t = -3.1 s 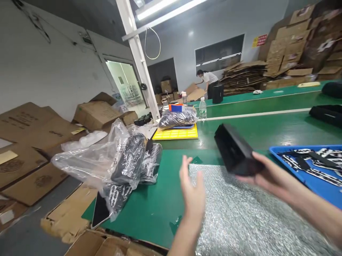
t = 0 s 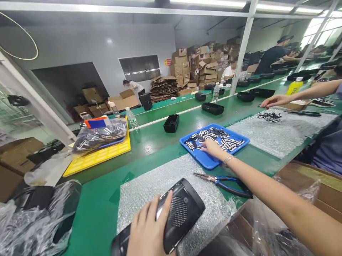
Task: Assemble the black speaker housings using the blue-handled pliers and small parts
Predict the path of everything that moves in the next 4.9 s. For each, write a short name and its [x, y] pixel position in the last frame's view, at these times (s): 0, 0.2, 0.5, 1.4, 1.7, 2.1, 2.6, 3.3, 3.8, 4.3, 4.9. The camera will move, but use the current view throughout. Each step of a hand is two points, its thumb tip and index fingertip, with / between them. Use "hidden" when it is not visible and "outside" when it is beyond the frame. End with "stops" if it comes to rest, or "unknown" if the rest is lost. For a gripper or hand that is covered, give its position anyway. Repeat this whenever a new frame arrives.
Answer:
black speaker housing: [161, 223] [170, 224] [171, 227] [169, 225] [169, 225] [169, 225] [175, 225] [163, 208] [161, 199] [161, 198] [163, 196]
small black strip: hidden hidden [194, 174] [182, 231] [191, 233] [157, 223] [154, 228] [151, 205] [158, 194] [154, 195] [156, 192]
left hand: [158, 245]/[170, 195] [173, 241]/[175, 198] [169, 200]/[165, 185] [184, 221]/[184, 220] [182, 227]/[193, 231] [157, 223]/[160, 230] [167, 219]/[153, 217] [153, 220]/[157, 205] [143, 198]/[153, 190] [149, 195]/[152, 193] [148, 194]/[151, 195]
right hand: [197, 142]/[199, 143] [197, 141]/[200, 144] [188, 172]/[192, 170] [188, 230]/[188, 235] [194, 234]/[193, 236] [244, 210]/[245, 218] [194, 225]/[185, 216] [169, 212]/[165, 205] [159, 203]/[153, 194] [159, 204]/[153, 194] [161, 185]/[167, 188]

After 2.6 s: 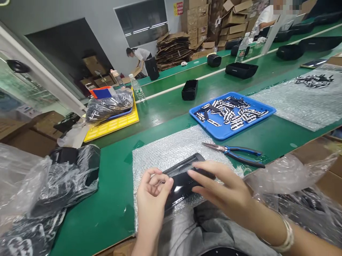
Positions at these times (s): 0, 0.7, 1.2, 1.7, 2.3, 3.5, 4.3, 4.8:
black speaker housing: [181, 182] [170, 169] [168, 162] [168, 161] [170, 160] [171, 169] [170, 168] [171, 156]
small black strip: [162, 183] [159, 166] [165, 157] [162, 158] [163, 156] [168, 164] [168, 163] hidden
left hand: [173, 177]/[160, 175] [161, 177]/[164, 166] [152, 160]/[161, 154] [157, 158]/[159, 157] [155, 157]/[158, 158] [164, 174]/[165, 171] [164, 172]/[165, 169] [155, 163]/[154, 147]
right hand: [201, 183]/[192, 175] [176, 172]/[172, 166] [166, 165]/[160, 157] [166, 166]/[160, 157] [168, 150]/[174, 153] [177, 165]/[176, 166] [173, 165]/[172, 165] [231, 158]/[230, 146]

